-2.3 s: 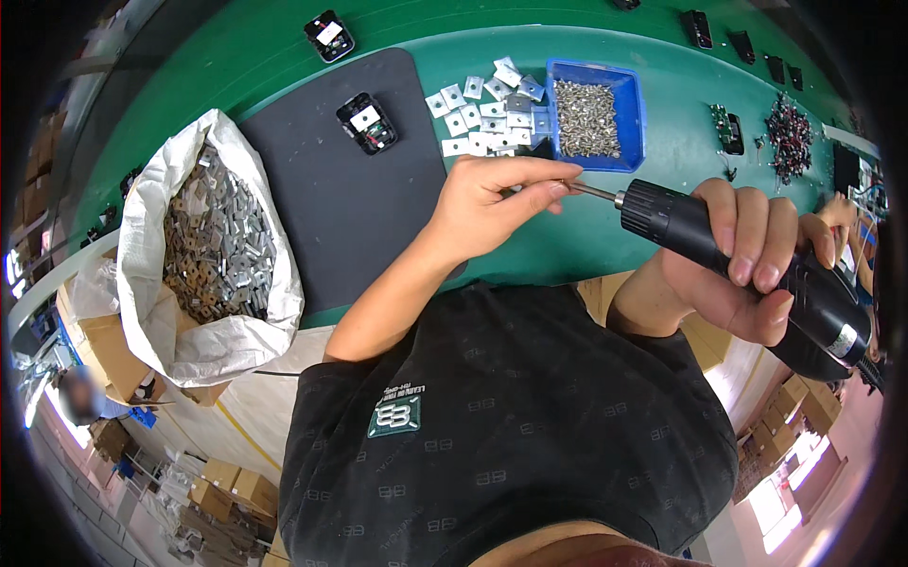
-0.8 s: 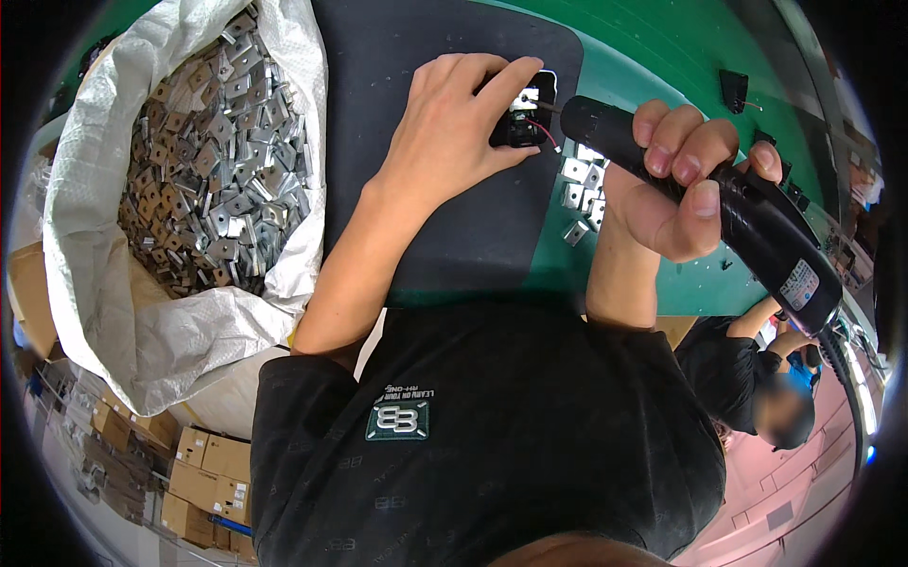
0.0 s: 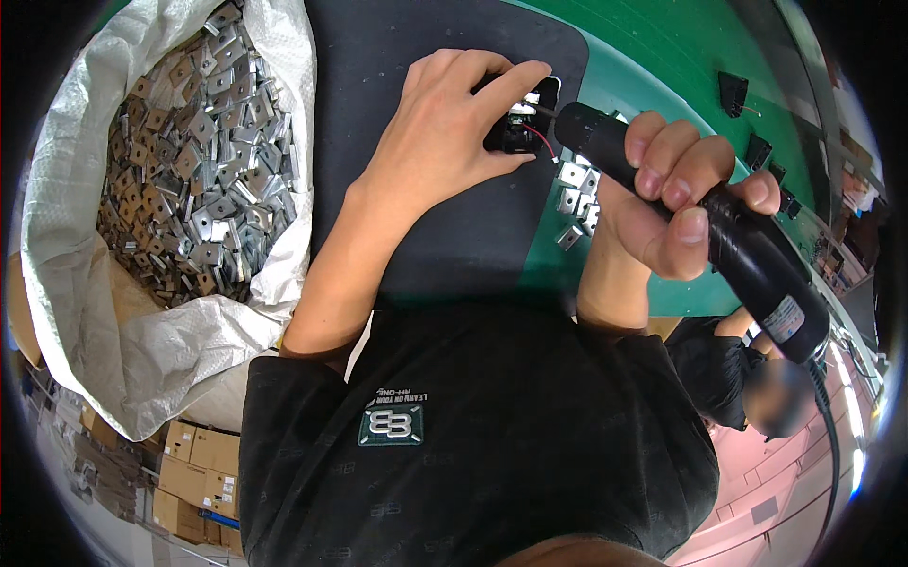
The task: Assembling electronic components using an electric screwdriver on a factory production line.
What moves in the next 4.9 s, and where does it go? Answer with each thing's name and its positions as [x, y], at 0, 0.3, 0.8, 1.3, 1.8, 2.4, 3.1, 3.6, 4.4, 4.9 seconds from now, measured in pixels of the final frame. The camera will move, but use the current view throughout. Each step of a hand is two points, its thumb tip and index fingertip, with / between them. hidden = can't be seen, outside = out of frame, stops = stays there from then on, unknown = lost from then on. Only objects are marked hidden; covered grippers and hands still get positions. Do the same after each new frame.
black electric screwdriver: [698, 215] [694, 222] [769, 352] [762, 285] [762, 260] [773, 302] [770, 305] [766, 325] [742, 370] [743, 369]
black plastic housing with circuit board: [522, 116] [522, 115] [547, 72] [567, 1] stops
black plastic housing with circuit board: [732, 94] [732, 94] [732, 94] [732, 94] [732, 94] [732, 94] [711, 65] [532, 122] [545, 131] [545, 131]
square metal plate with hole: hidden hidden hidden [615, 127] [616, 117] [728, 76] [719, 66] [535, 115] [542, 123] [542, 123]
left hand: [512, 147]/[547, 75] [512, 148]/[548, 72] [557, 106]/[580, 35] [618, 110]/[620, 65] [597, 116]/[604, 101] [719, 83]/[708, 57] [713, 50]/[714, 45] [526, 110]/[528, 70] [609, 253]/[633, 246] [608, 251]/[635, 247]
right hand: [685, 222]/[766, 194] [662, 214]/[730, 199] [765, 415]/[819, 391] [772, 292]/[796, 274] [772, 251]/[796, 243] [781, 323]/[804, 299] [772, 321]/[794, 302] [779, 364]/[806, 344] [754, 430]/[795, 403] [755, 425]/[792, 400]

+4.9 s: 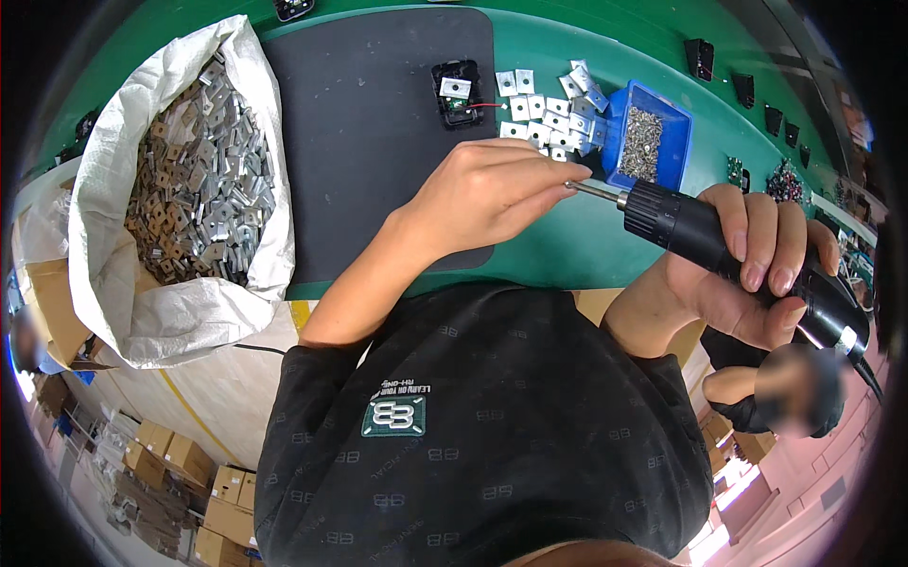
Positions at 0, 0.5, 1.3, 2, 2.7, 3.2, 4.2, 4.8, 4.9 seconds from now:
black electric screwdriver: [745, 255] [725, 243] [603, 91] [572, 91] [780, 293] [755, 167] [776, 199] [776, 220] [779, 219]
black plastic housing with circuit board: [457, 94] [457, 94] [467, 99] [467, 99] [517, 10] outside stops
black plastic housing with circuit board: [699, 58] [699, 58] [699, 58] [699, 58] [699, 58] [699, 58] [658, 34] [548, 66] [464, 88]
square metal plate with hole: [455, 88] [455, 88] [456, 87] [447, 86] [534, 7] outside stops
square metal plate with hole: hidden hidden hidden hidden [560, 84] [571, 78] [656, 31] [539, 66] [458, 85]
left hand: [556, 186]/[579, 171] [529, 181]/[546, 154] [473, 131]/[470, 59] [474, 131]/[472, 60] [517, 39]/outside [562, 81]/[583, 56] [651, 31]/[647, 23] [543, 50]/[556, 29] [453, 79]/[461, 53]
right hand: [790, 327]/[827, 273] [762, 313]/[818, 237] [623, 87]/[664, 25] [553, 105]/[598, 54] [790, 307]/[820, 266] [735, 145]/[755, 122] [762, 179]/[779, 151] [787, 227]/[808, 195] [790, 226]/[811, 193]

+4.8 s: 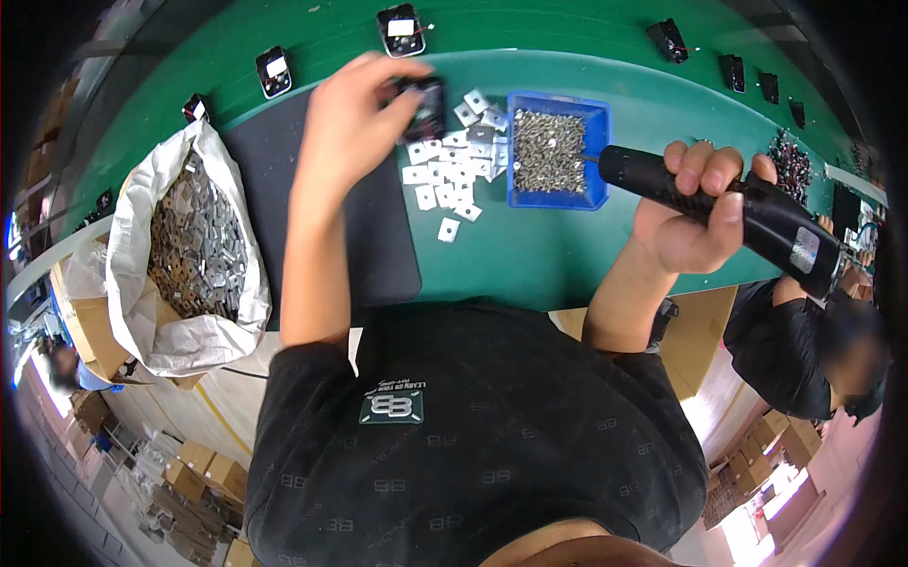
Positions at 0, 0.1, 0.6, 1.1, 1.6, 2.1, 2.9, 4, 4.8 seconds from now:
black electric screwdriver: [721, 206] [724, 203] [686, 263] [734, 289] [736, 311] [731, 316] [638, 421] [348, 172] [341, 163]
black plastic housing with circuit board: [421, 108] [361, 148] [333, 172] [333, 172] [333, 172] [333, 172] [333, 172] [358, 178] [357, 179]
square metal plate with hole: [423, 108] [365, 143] [332, 169] [332, 169] [332, 169] [332, 169] [332, 169] [355, 172] [355, 171]
left hand: [420, 92]/[429, 66] [356, 141]/[357, 116] [430, 204]/[424, 156] [564, 191]/[575, 170] [565, 175]/[575, 157] [549, 182]/[553, 167] [452, 357]/[485, 297] [376, 204]/[345, 148] [377, 202]/[349, 144]
right hand: [736, 211]/[769, 158] [740, 209]/[771, 155] [762, 336]/[798, 259] [785, 350]/[823, 287] [768, 405]/[821, 344] [765, 406]/[817, 350] [668, 563]/[693, 539] [331, 165]/[339, 76] [326, 164]/[342, 110]

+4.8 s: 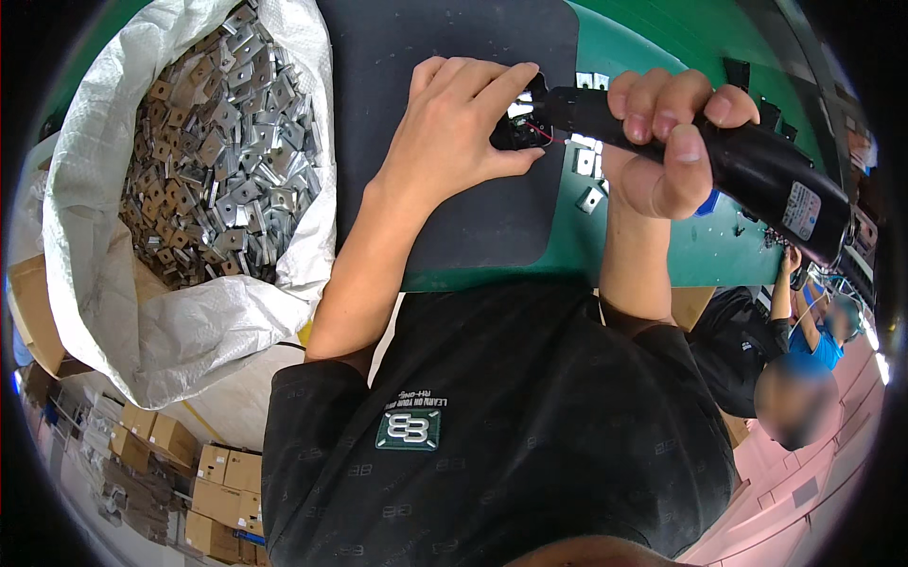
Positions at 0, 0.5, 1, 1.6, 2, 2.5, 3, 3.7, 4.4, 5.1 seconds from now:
black electric screwdriver: [702, 149] [786, 241] [799, 283] [779, 163] [780, 138] [819, 135] [837, 161] [835, 160] [816, 239] [812, 273]
black plastic housing with circuit board: [521, 115] [510, 104] outside outside stops
square metal plate with hole: [519, 105] [506, 95] outside outside stops
square metal plate with hole: hidden hidden hidden [631, 85] [625, 81] [716, 63] [700, 34] hidden hidden [519, 111]
left hand: [527, 148]/[535, 72] [518, 141]/[533, 70] [625, 36]/outside [616, 82]/[629, 71] [606, 82]/[612, 63] [714, 52]/[703, 41] [690, 31]/[687, 19] [676, 24]/[682, 10] [561, 115]/[593, 79] [699, 199]/[701, 183]
right hand: [679, 133]/[725, 105] [793, 259]/[836, 198] [801, 273]/[820, 241] [776, 145]/[784, 127] [779, 128]/[780, 100] [798, 167]/[806, 135] [815, 201]/[820, 155] [815, 194]/[824, 155] [833, 249]/[843, 217] [825, 283]/[842, 253]

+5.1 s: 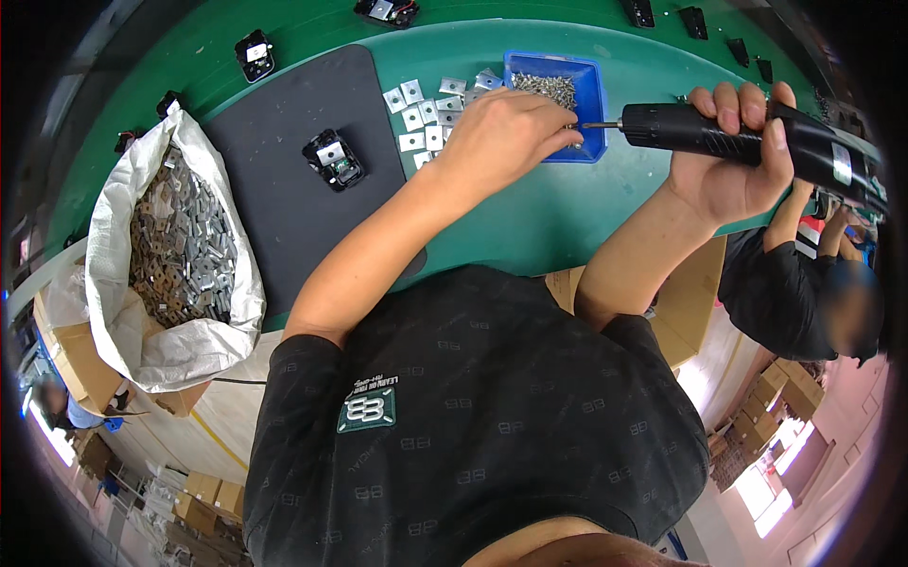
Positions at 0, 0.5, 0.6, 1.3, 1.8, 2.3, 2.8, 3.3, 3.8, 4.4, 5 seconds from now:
black electric screwdriver: [752, 142] [746, 155] [743, 155] [716, 195] [581, 192] [398, 106] [362, 102] [346, 116] [326, 128] [610, 177] [585, 183]
black plastic housing with circuit board: [333, 160] [333, 160] [333, 160] [333, 160] [333, 160] [333, 160] [343, 156] [343, 160] [340, 158] [346, 137] [362, 139]
square metal plate with hole: [331, 153] [331, 153] [331, 153] [331, 153] [331, 153] [331, 153] [341, 149] [342, 150] [338, 147] [344, 129] [361, 131]
left hand: [571, 138]/[566, 121] [567, 135]/[570, 115] [563, 135]/[571, 117] [527, 160]/[550, 119] [407, 175]/[410, 139] [357, 185]/[300, 114] [368, 182]/[331, 127] [366, 181]/[333, 127] [364, 176]/[332, 125] [366, 161]/[326, 106] [384, 168]/[345, 109]
right hand: [777, 141]/[779, 85] [775, 160]/[784, 104] [783, 171]/[794, 112] [779, 261]/[820, 171] [663, 279]/[725, 162] [407, 105]/[392, 0] [355, 107]/[354, 27] [345, 133]/[344, 58] [324, 161]/[310, 96] [561, 153]/[606, 109] [542, 171]/[589, 124]

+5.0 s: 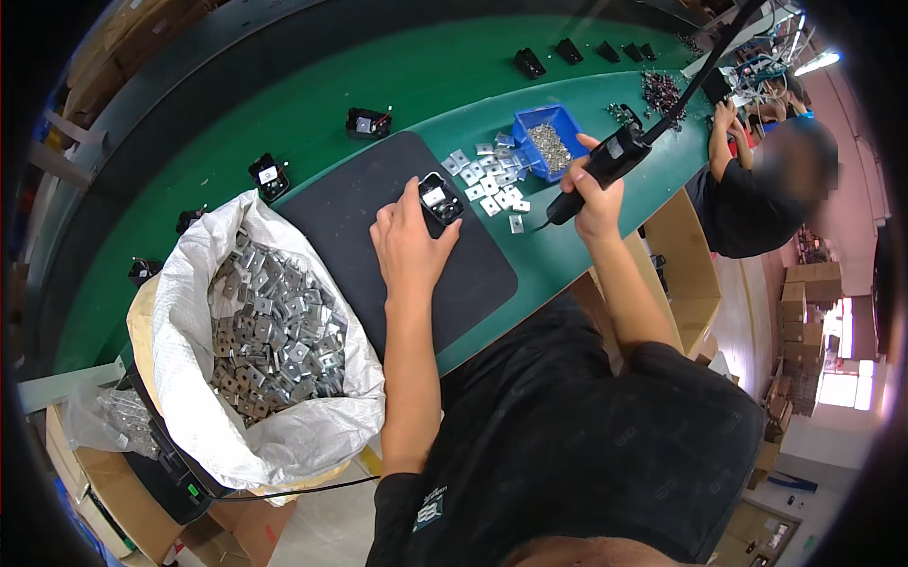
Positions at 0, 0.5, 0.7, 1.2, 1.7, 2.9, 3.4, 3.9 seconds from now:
black electric screwdriver: [599, 172] [605, 178] [611, 180] [641, 116] [633, 105] [638, 110] [630, 111] [621, 125]
black plastic housing with circuit board: [438, 200] [439, 207] [437, 209] [466, 80] hidden hidden hidden hidden
black plastic housing with circuit board: [529, 62] [529, 62] [529, 62] [529, 62] [533, 71] hidden [419, 182] [419, 182]
square metal plate with hole: [434, 196] [435, 203] [432, 205] [462, 78] hidden hidden hidden hidden
square metal plate with hole: hidden hidden hidden hidden hidden [448, 171] [421, 182] [392, 195]
left hand: [455, 226]/[417, 181] [452, 232]/[414, 186] [449, 234]/[411, 188] [474, 105]/[445, 66] [530, 85]/[508, 52] [450, 179]/[444, 153] [452, 180]/[451, 165] [393, 196]/[382, 192]
right hand: [575, 173]/[582, 139] [581, 177]/[590, 139] [583, 185]/[589, 145] [650, 121]/[639, 76] [634, 105]/[631, 66] [661, 98]/[656, 73] [657, 102]/[651, 78] [658, 100]/[650, 105]

